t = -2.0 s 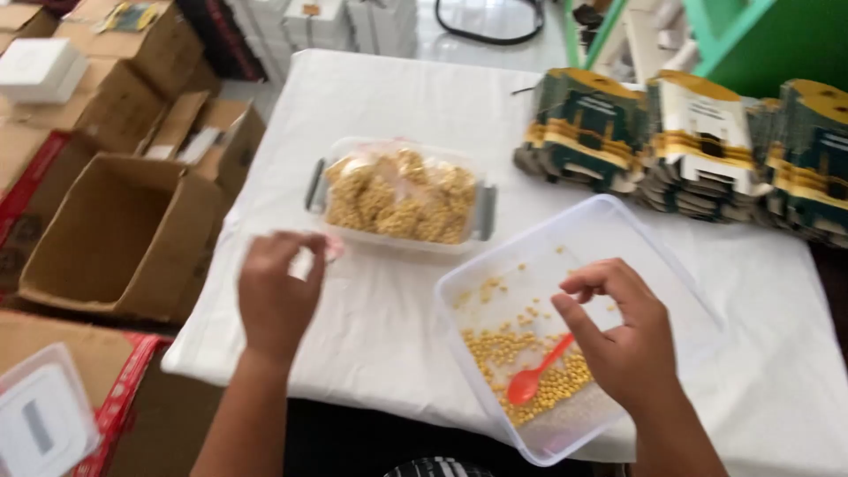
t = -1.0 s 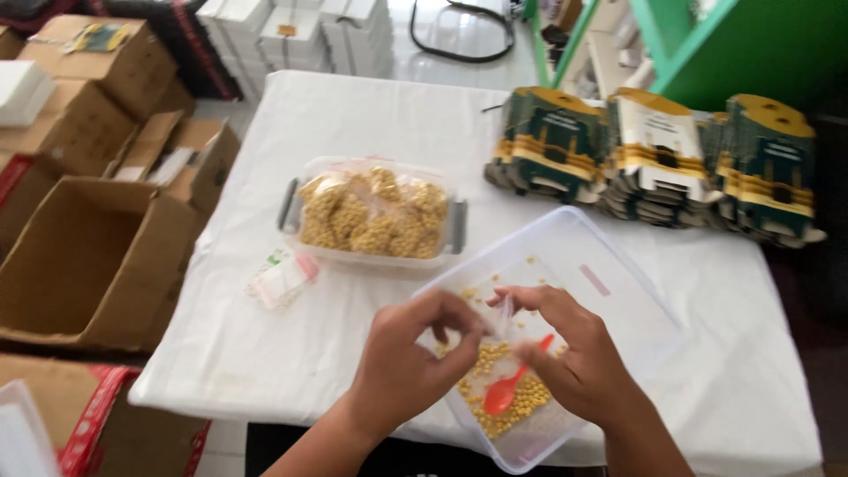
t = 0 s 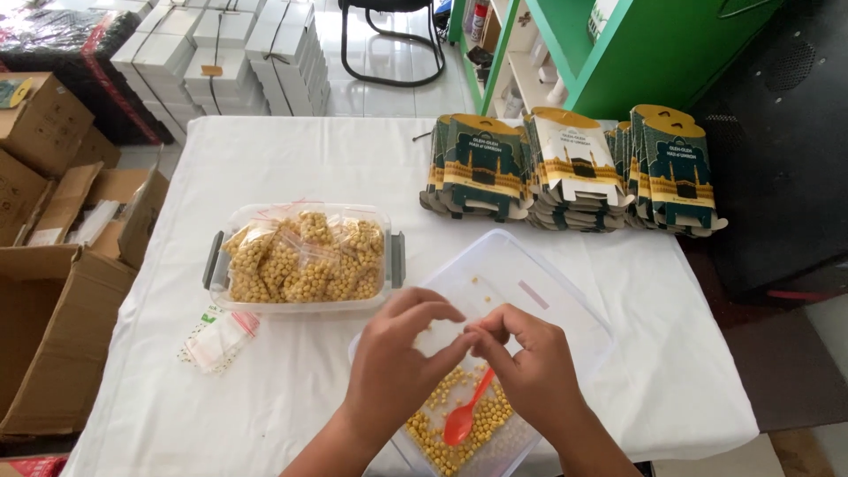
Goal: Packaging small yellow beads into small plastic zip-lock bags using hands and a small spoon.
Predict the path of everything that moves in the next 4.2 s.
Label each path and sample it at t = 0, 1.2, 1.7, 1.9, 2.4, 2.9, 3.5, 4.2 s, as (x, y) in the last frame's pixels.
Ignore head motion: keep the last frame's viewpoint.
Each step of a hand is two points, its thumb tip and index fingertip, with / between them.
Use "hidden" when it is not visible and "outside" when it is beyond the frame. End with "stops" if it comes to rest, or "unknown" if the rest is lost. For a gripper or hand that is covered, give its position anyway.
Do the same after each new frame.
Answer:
red plastic spoon: (466, 411) (466, 411) (466, 411) (466, 411) (466, 411) (466, 411) (468, 413) (441, 378)
large translucent plastic tub of loose beads: (482, 351) (482, 351) (482, 351) (482, 351) (482, 351) (482, 351) (482, 351) (492, 371)
small clear zip-lock bag: (464, 333) (468, 332) (480, 330) (480, 330) (481, 330) (479, 330) (450, 307) (404, 372)
left hand: (478, 334)/(461, 323) (456, 329)/(447, 341) (461, 352)/(480, 323) (477, 342)/(488, 313) (478, 341)/(486, 324) (479, 343)/(483, 317) (461, 324)/(451, 291) (417, 390)/(394, 351)
right hand: (469, 329)/(472, 345) (479, 328)/(498, 358) (475, 326)/(488, 351) (474, 323)/(493, 350) (479, 326)/(492, 353) (480, 325)/(504, 355) (484, 383)/(486, 392) (476, 406)/(475, 416)

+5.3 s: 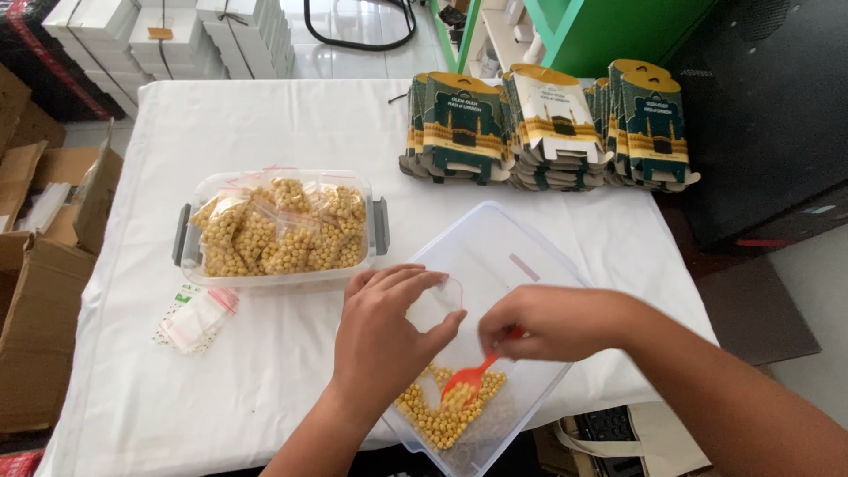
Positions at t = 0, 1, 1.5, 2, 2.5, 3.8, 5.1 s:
red plastic spoon: (474, 375) (496, 331) (470, 402) (522, 318) (473, 303) (479, 392) (464, 407)
small clear zip-lock bag: (444, 295) (442, 294) (444, 294) (450, 310) (452, 311) (445, 307) (444, 301)
left hand: (460, 314)/(444, 282) (457, 310)/(447, 283) (460, 315)/(448, 284) (471, 327)/(449, 297) (469, 320)/(453, 304) (464, 321)/(448, 295) (460, 313)/(444, 283)
right hand: (498, 351)/(495, 362) (536, 309)/(529, 332) (495, 372)/(497, 385) (553, 301)/(550, 314) (520, 301)/(523, 320) (509, 359)/(509, 374) (480, 384)/(482, 386)

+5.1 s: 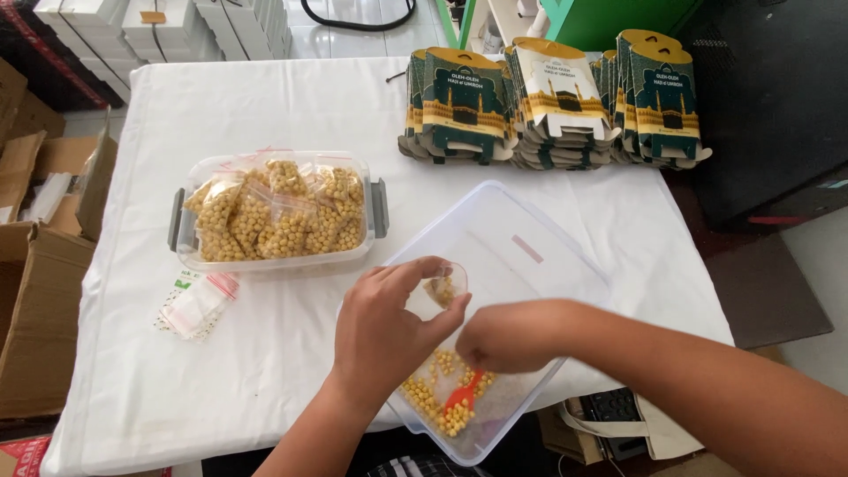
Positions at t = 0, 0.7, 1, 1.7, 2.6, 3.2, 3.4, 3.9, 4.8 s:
red plastic spoon: (466, 392) (515, 266) (504, 261) (454, 364) stops
left hand: (461, 297)/(444, 266) (470, 304)/(450, 284) (461, 306)/(442, 285) (465, 300)/(442, 276) (438, 278)/(443, 281) (439, 281)/(439, 287) (436, 281)/(435, 287) (296, 183)/(265, 142) (196, 318)/(192, 304)
right hand: (483, 368)/(485, 370) (551, 255)/(557, 269) (581, 275)/(581, 294) (443, 337)/(466, 319) (470, 279)/(467, 281) (470, 283)/(469, 288) (477, 279)/(476, 287) (462, 329)/(468, 326) (461, 322)/(471, 326)

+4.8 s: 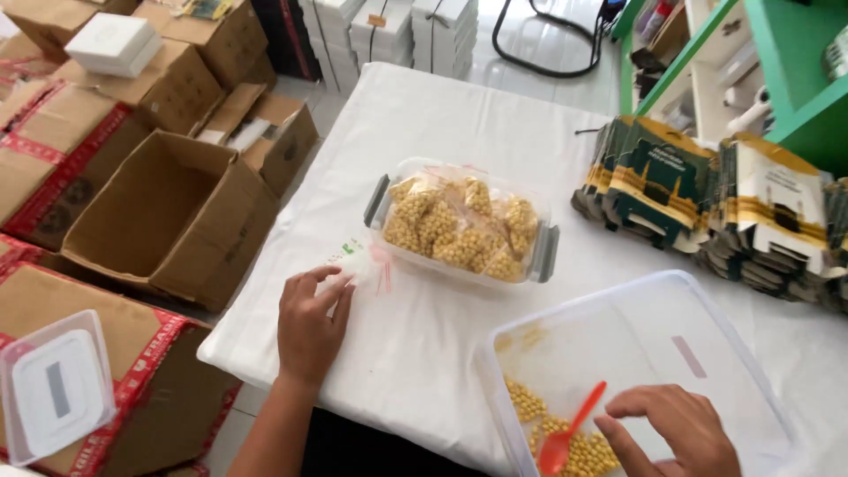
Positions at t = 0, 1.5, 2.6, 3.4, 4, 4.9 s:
small clear zip-lock bag: (363, 269) (643, 341) (636, 355) (636, 378) (651, 389) (621, 332)
left hand: (349, 287)/(351, 273) (661, 377)/(658, 369) (641, 373)/(640, 389) (645, 392)/(631, 399) (663, 395)/(688, 380) (645, 353)/(650, 316)
right hand: (602, 410)/(611, 420) (658, 366)/(659, 390) (648, 373)/(645, 396) (665, 374)/(656, 389) (659, 385)/(671, 395) (598, 406)/(595, 399)

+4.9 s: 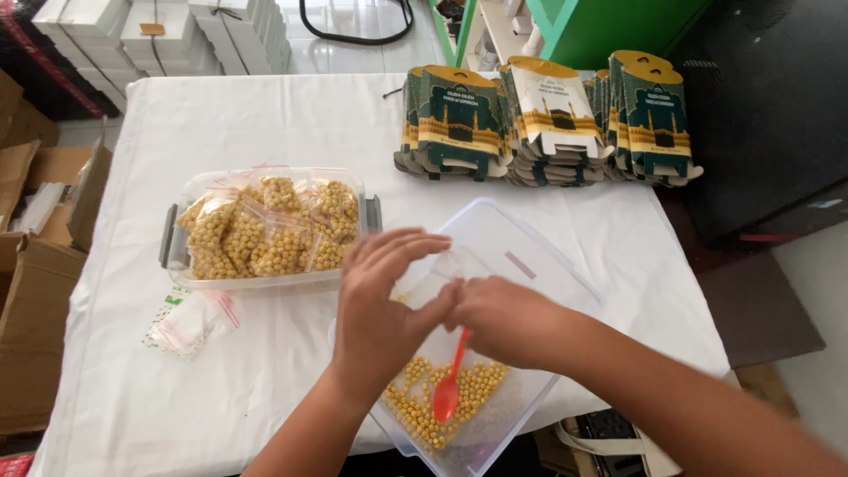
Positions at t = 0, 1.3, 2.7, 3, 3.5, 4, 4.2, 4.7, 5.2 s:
red plastic spoon: (450, 380) hidden (454, 403) (465, 389) (468, 367) (484, 324) (489, 296) (479, 287) (462, 377)
large translucent plastic tub of loose beads: (468, 334) (476, 325) (495, 356) (494, 343) (490, 325) (479, 316) stops
small clear zip-lock bag: (447, 269) (447, 344) (436, 296) (443, 281) (436, 273) (430, 301) (430, 307) (430, 308) (447, 299)
left hand: (456, 281)/(447, 248) (442, 340)/(441, 327) (446, 298)/(434, 279) (455, 283)/(441, 268) (446, 281)/(436, 249) (431, 315)/(423, 288) (433, 323)/(423, 294) (435, 324)/(423, 295) (450, 318)/(447, 283)
right hand: (465, 338)/(461, 333) (434, 339)/(418, 357) (491, 367)/(480, 374) (492, 370)/(488, 375) (487, 335)/(482, 341) (523, 290)/(523, 305) (534, 269)/(532, 293) (521, 282)/(532, 298) (488, 346)/(492, 357)

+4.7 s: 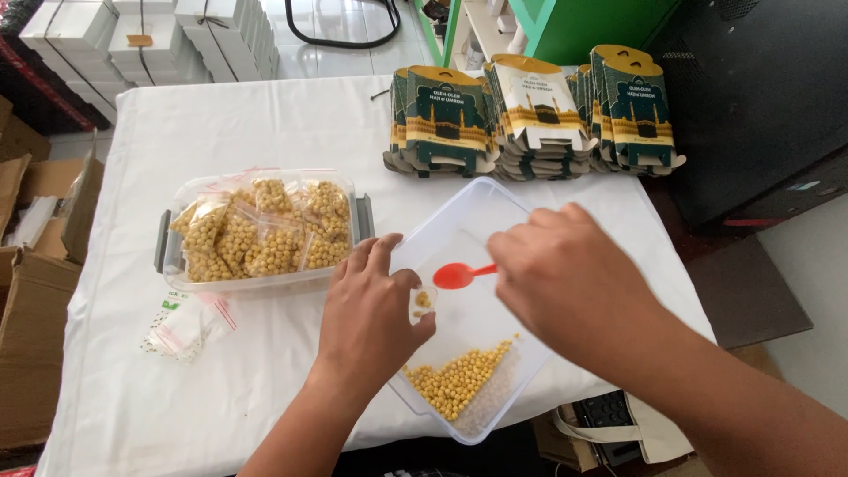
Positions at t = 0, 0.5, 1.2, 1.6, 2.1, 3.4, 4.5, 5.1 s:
red plastic spoon: (466, 274) (457, 368) (507, 302) (471, 294) (513, 284) (496, 275) (469, 384) (505, 301)
small clear zip-lock bag: (423, 301) (438, 290) (442, 303) (441, 307) (436, 300) (432, 306) (440, 298) (433, 309)
left hand: (428, 316)/(415, 288) (442, 309)/(437, 274) (453, 323)/(440, 289) (450, 321)/(439, 298) (446, 313)/(436, 289) (451, 314)/(442, 287) (446, 310)/(441, 282) (450, 312)/(436, 297)
right hand: (508, 269)/(520, 285) (482, 336)/(485, 347) (547, 279)/(546, 295) (525, 287)/(527, 305) (560, 277)/(588, 299) (532, 254)/(537, 271) (487, 349)/(487, 351) (551, 275)/(539, 291)

